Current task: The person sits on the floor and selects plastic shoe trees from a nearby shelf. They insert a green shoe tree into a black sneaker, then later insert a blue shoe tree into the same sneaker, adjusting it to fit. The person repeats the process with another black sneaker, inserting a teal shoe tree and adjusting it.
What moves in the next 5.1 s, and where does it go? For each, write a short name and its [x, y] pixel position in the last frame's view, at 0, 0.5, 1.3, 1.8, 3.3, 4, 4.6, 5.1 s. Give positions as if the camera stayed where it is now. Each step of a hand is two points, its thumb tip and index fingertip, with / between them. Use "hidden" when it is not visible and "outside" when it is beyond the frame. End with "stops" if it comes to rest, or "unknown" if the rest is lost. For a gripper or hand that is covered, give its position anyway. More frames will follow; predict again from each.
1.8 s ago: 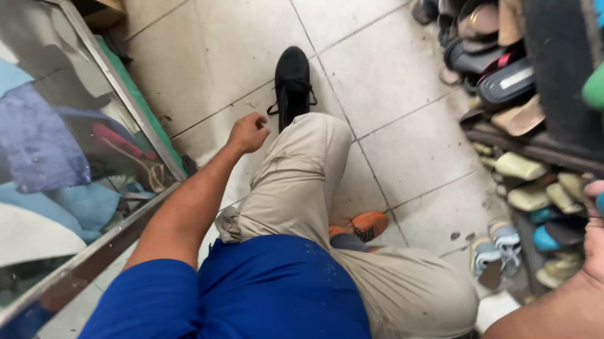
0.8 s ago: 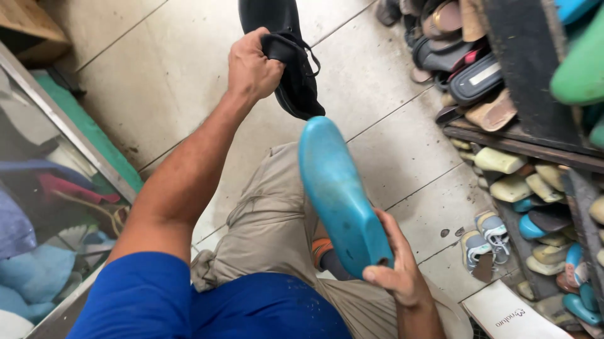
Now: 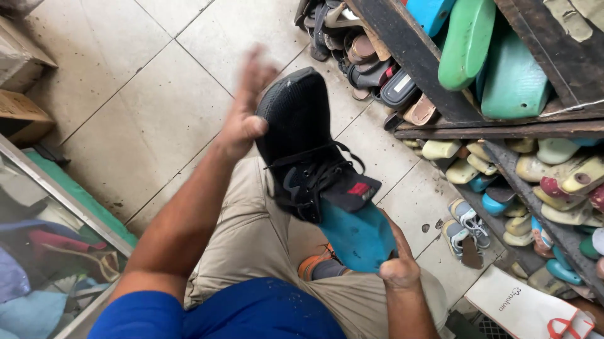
black sneaker: [304, 146] [311, 208] [290, 201] [285, 191] [278, 186] [318, 179] [284, 179] [291, 166]
blue plastic shoe tree: [357, 234] [344, 242] [316, 200] [304, 198] [282, 201] [269, 181] [303, 176] [271, 146]
left hand: [273, 131]/[264, 42] [287, 177]/[312, 174] [268, 166]/[279, 169] [269, 210]/[282, 194] [265, 215]/[255, 221] [258, 199]/[273, 200] [282, 205]/[282, 165] [259, 170]/[248, 150]
right hand: [377, 275]/[364, 205] [344, 262]/[350, 235] [333, 190]/[326, 193] [320, 181]/[324, 195] [299, 179]/[307, 198] [273, 180]/[277, 177] [302, 182]/[317, 146] [305, 181]/[317, 183]

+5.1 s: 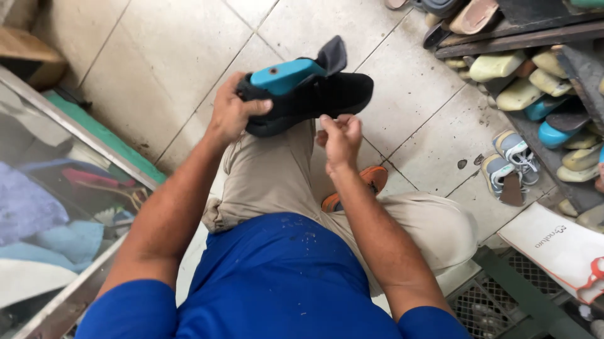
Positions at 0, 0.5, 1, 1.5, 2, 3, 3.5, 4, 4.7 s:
black sneaker: [307, 99] [315, 82] [294, 96] [286, 118] [298, 102] [260, 115] [258, 119] [281, 109] [347, 148]
blue plastic shoe tree: [283, 75] [325, 130] [306, 159] [330, 147] [339, 78] [294, 115] [311, 120] [325, 130] [381, 141]
left hand: [271, 104]/[258, 83] [288, 109]/[268, 67] [296, 44]/[289, 9] [265, 49]/[267, 26] [238, 58]/[228, 47] [212, 93]/[207, 72] [218, 101]/[210, 75] [245, 73]/[228, 44] [335, 170]/[341, 128]
right hand: [324, 116]/[338, 117] [310, 151]/[331, 91] [292, 175]/[327, 95] [342, 166]/[318, 120] [344, 124]/[373, 81] [316, 150]/[333, 115] [322, 145]/[331, 120] [319, 158]/[339, 149] [374, 140]/[388, 136]

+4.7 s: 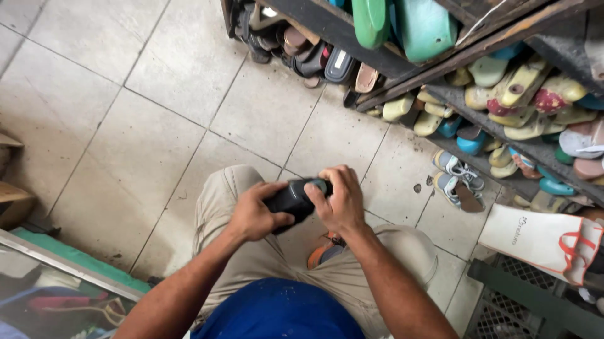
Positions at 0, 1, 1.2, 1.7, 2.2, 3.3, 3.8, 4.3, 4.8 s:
black sneaker: [293, 200] [349, 215] [347, 215] [348, 192] [329, 193] [324, 188] [321, 192] outside hidden
blue plastic shoe tree: [319, 186] [358, 198] [357, 201] [382, 182] hidden [345, 177] [335, 139] outside hidden
left hand: [291, 222]/[286, 185] [347, 240]/[342, 191] [343, 242]/[340, 194] [340, 220]/[336, 159] [323, 169]/[323, 157] [308, 152]/[301, 136] [253, 125]/[267, 136] unknown
right hand: [308, 186]/[321, 181] [368, 178]/[359, 193] [368, 178]/[358, 193] [395, 160]/[380, 175] [350, 161]/[345, 169] [334, 128]/[338, 146] [328, 92]/[318, 103] outside/[520, 221] unknown

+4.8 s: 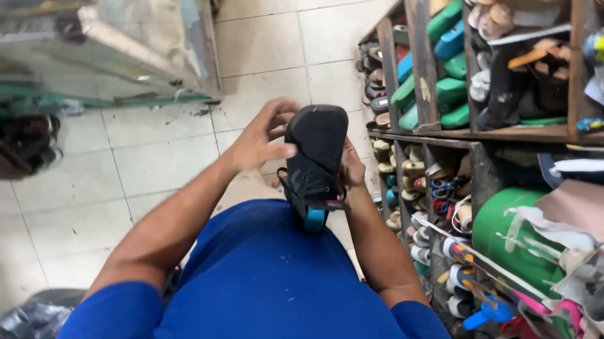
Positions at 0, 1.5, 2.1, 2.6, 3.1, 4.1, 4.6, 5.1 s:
black sneaker: [314, 162] [216, 195] [227, 209] [223, 213] [204, 217] [201, 203] [202, 204] [172, 204]
blue plastic shoe tree: [314, 218] [266, 214] [283, 216] [282, 223] [260, 223] [240, 200] [241, 200] [214, 221]
left hand: [296, 154]/[293, 104] [134, 128]/[181, 123] [110, 189]/[150, 165] [136, 192]/[139, 171] [114, 194]/[126, 167] [150, 198]/[162, 174] [149, 200]/[160, 176] [118, 194]/[139, 157]
right hand: [342, 147]/[333, 128] [265, 237]/[237, 180] [291, 209]/[257, 196] [293, 219]/[250, 199] [263, 228]/[222, 209] [228, 221]/[200, 207] [232, 215]/[210, 204] [198, 274]/[180, 192]

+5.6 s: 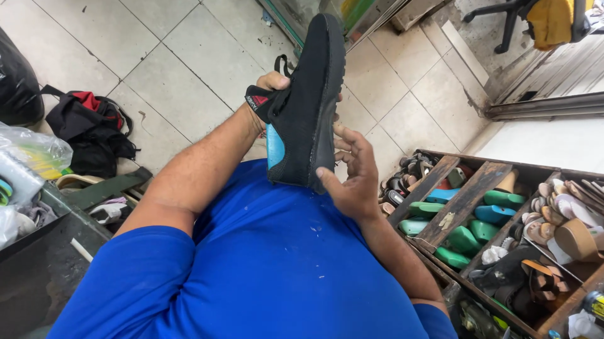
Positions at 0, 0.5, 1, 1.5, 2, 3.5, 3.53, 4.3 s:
black sneaker: [306, 108] [304, 109] [323, 99] [342, 109] [313, 132] [258, 144] [257, 142] [265, 164]
blue plastic shoe tree: [275, 147] [273, 145] [300, 128] [338, 130] [316, 139] [254, 181] [253, 178] [246, 188]
left hand: [295, 82]/[310, 91] [287, 81]/[308, 82] [310, 73]/[322, 82] [348, 83]/[344, 112] [332, 104]/[324, 115] [286, 136]/[284, 121] [285, 135]/[283, 120] [271, 173]/[287, 149]
right hand: [316, 169]/[347, 129] [325, 159]/[325, 127] [338, 151]/[347, 124] [340, 153]/[376, 141] [322, 171]/[361, 168] [236, 190]/[259, 200] [236, 187]/[260, 196] [247, 175]/[244, 192]

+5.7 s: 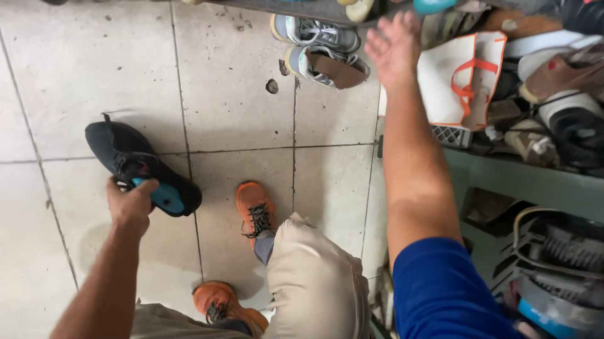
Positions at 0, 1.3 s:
teal plastic shoe tree: [432, 6] [383, 33]
left hand: [155, 181]/[130, 175] [197, 238]/[178, 226]
right hand: [402, 15]/[404, 11] [377, 62]/[381, 60]

